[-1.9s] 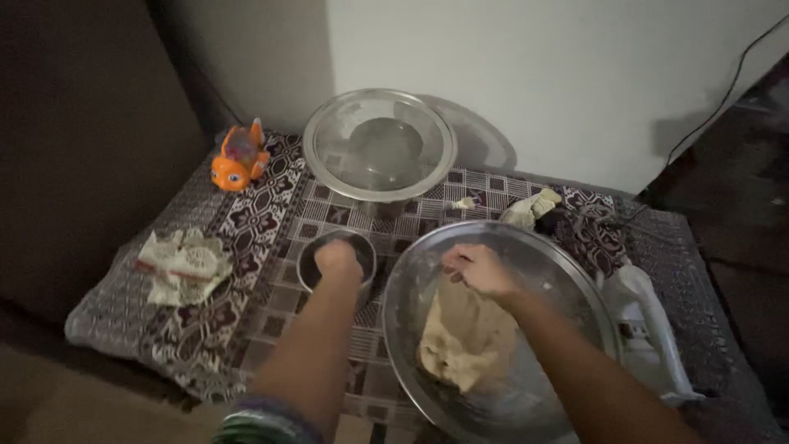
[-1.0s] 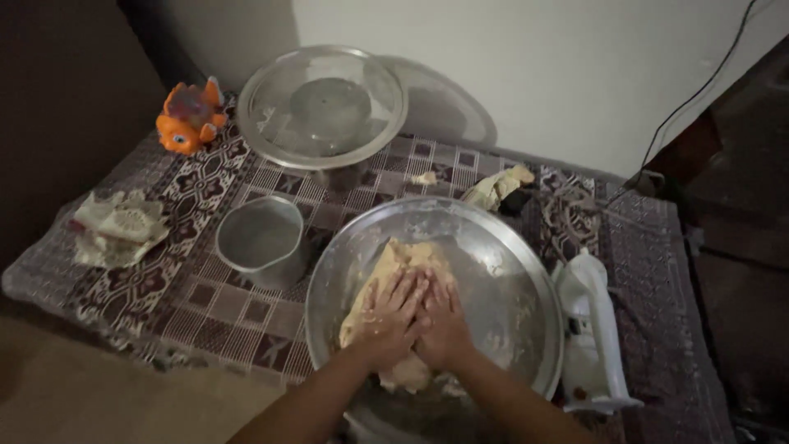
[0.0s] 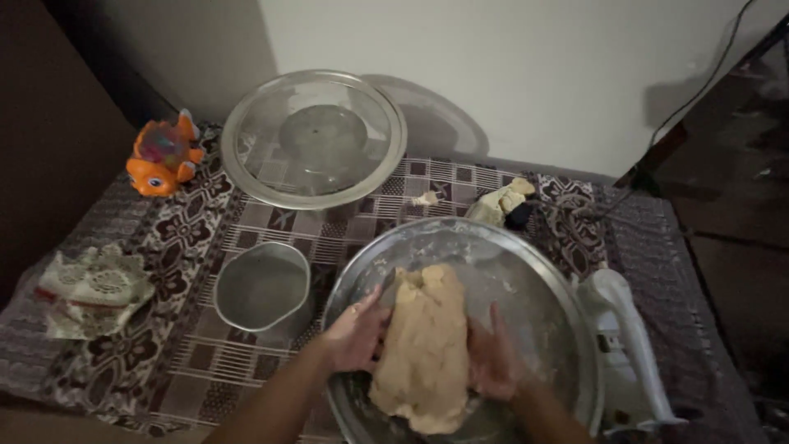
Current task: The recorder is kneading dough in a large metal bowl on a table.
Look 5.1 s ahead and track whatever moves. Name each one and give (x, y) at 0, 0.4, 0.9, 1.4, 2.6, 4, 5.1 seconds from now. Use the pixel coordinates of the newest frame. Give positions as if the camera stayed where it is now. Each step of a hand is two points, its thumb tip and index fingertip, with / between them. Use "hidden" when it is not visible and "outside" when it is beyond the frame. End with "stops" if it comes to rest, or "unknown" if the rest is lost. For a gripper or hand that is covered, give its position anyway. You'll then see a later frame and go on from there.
beige lump of dough: (423, 349) (429, 337) (440, 245) (435, 330) (444, 336) (444, 336) (418, 324)
left hand: (374, 282)/(411, 313) (360, 274)/(409, 297) (415, 274)/(420, 235) (414, 366)/(417, 315) (319, 267)/(316, 253) (307, 250)/(310, 256) (421, 360)/(426, 337)
right hand: (499, 298)/(443, 307) (480, 285)/(424, 303) (462, 252)/(447, 232) (477, 333)/(468, 318) (373, 279)/(375, 274) (321, 257)/(323, 258) (429, 334)/(426, 301)

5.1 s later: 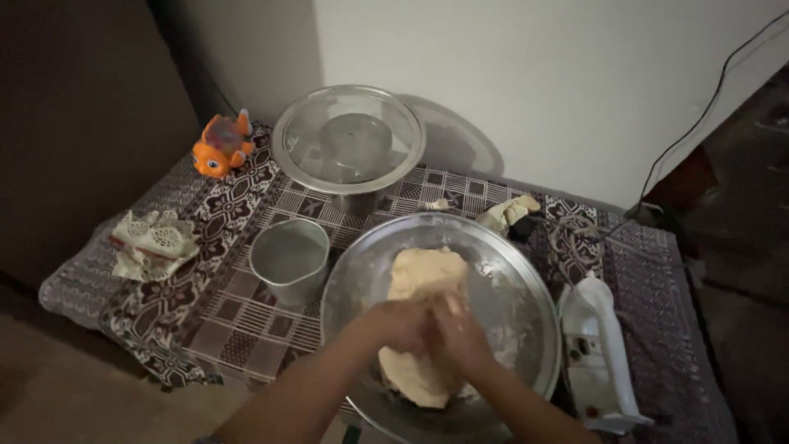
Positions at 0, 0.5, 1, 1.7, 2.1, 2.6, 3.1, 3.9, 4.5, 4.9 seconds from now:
left hand: (421, 354)/(428, 335) (422, 371)/(406, 340) (433, 380)/(404, 369) (421, 348)/(407, 319) (421, 338)/(401, 318) (425, 301)/(412, 282) (424, 312)/(410, 298) (427, 301)/(406, 296) (414, 338)/(403, 320) (423, 336)/(398, 333)
right hand: (431, 332)/(432, 301) (420, 341)/(423, 335) (423, 350)/(429, 349) (427, 328)/(430, 319) (424, 327)/(429, 313) (425, 283)/(433, 276) (437, 301)/(437, 301) (434, 312)/(434, 309) (412, 320)/(417, 319) (413, 316)/(411, 313)

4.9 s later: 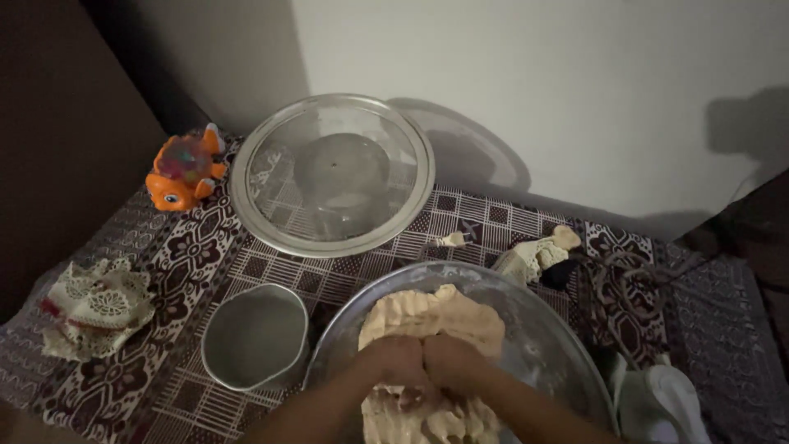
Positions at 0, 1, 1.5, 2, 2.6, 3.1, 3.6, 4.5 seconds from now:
beige lump of dough: (432, 375) (424, 366) (428, 380) (423, 368) (429, 358) (428, 372) stops
left hand: (440, 409)/(409, 399) (430, 430)/(400, 394) (429, 437)/(407, 406) outside outside/(420, 439) outside (456, 427)/(437, 388) (364, 268)/(388, 306)
right hand: (426, 366)/(424, 358) (421, 391)/(421, 386) (430, 401)/(427, 393) outside outside/(427, 432) (444, 421)/(453, 413) (453, 390)/(463, 385) (509, 291)/(493, 306)

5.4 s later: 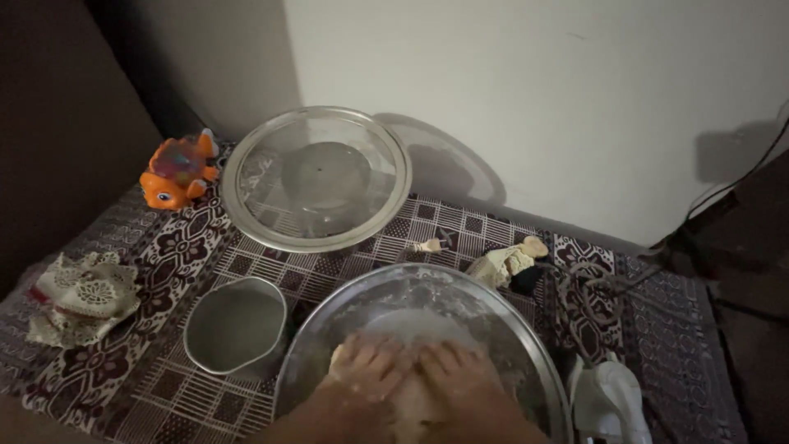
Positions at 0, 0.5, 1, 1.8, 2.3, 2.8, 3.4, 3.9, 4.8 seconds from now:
beige lump of dough: (412, 397) (411, 368) (403, 398) (399, 404) (402, 390) (399, 435) (409, 437) (409, 430) (420, 409)
left hand: (393, 402)/(403, 359) (406, 354)/(407, 323) (395, 379)/(403, 340) (396, 412)/(404, 348) (400, 376)/(402, 325) (396, 401)/(414, 343) (373, 407)/(374, 374) (389, 357)/(405, 367) (398, 382)/(406, 353)
right hand: (421, 423)/(420, 351) (425, 371)/(419, 321) (425, 402)/(425, 343) (408, 411)/(417, 341) (415, 375)/(419, 323) (427, 413)/(436, 342) (476, 424)/(489, 398) (477, 398)/(443, 390) outside/(478, 433)

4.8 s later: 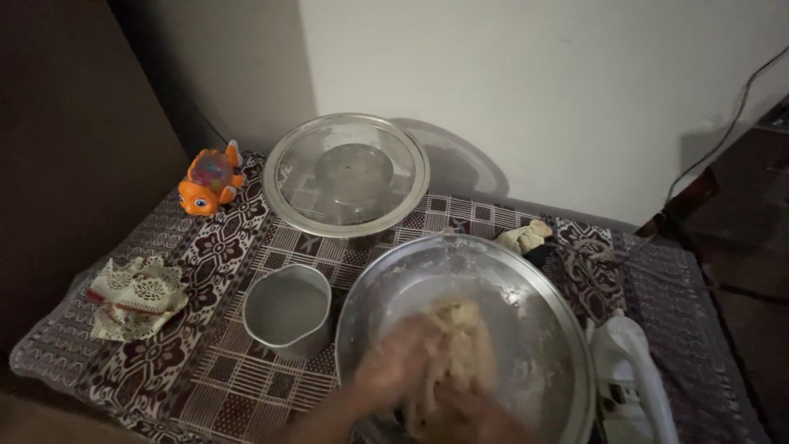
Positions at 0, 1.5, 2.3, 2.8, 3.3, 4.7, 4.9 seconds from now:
beige lump of dough: (448, 368) (447, 378) (447, 378) (435, 365) (439, 372) (434, 358) (432, 352)
left hand: (423, 351)/(427, 326) (324, 298)/(319, 296) (410, 316)/(412, 319) (444, 432)/(445, 367) outside/(435, 371) (456, 405)/(440, 377) (455, 399)/(427, 371)
right hand: (504, 420)/(497, 397) (418, 299)/(411, 302) (409, 304)/(387, 312) (441, 377)/(435, 338) (447, 385)/(444, 348) (445, 383)/(447, 373) (448, 378)/(450, 372)

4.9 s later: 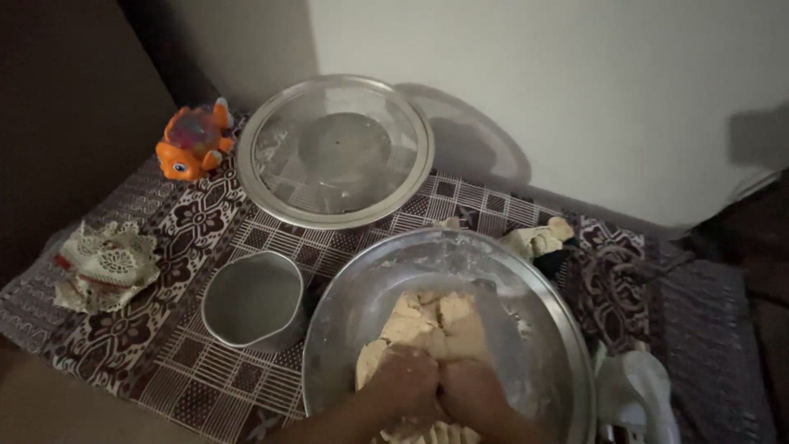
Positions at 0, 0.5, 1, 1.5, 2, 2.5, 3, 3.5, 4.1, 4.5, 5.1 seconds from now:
beige lump of dough: (427, 368) (424, 362) (431, 358) (429, 353) (430, 340) (424, 339) (432, 359) (415, 352) (420, 356) (421, 361) (422, 370)
left hand: (446, 421)/(420, 384) (430, 410)/(402, 388) (440, 388)/(422, 356) (436, 364)/(417, 340) (454, 335)/(430, 318) (441, 333)/(430, 323) (433, 368)/(414, 354) (420, 377)/(410, 357) (450, 413)/(411, 400) (428, 425)/(417, 385) (413, 429)/(392, 412)
right hand: (443, 394)/(446, 387) (432, 383)/(441, 375) (429, 369)/(448, 356) (434, 365)/(448, 346) (448, 308)/(443, 300) (440, 320)/(439, 315) (428, 353)/(428, 344) (415, 344)/(409, 322) (432, 382)/(432, 378) (412, 395)/(409, 374) (409, 397)/(411, 392)

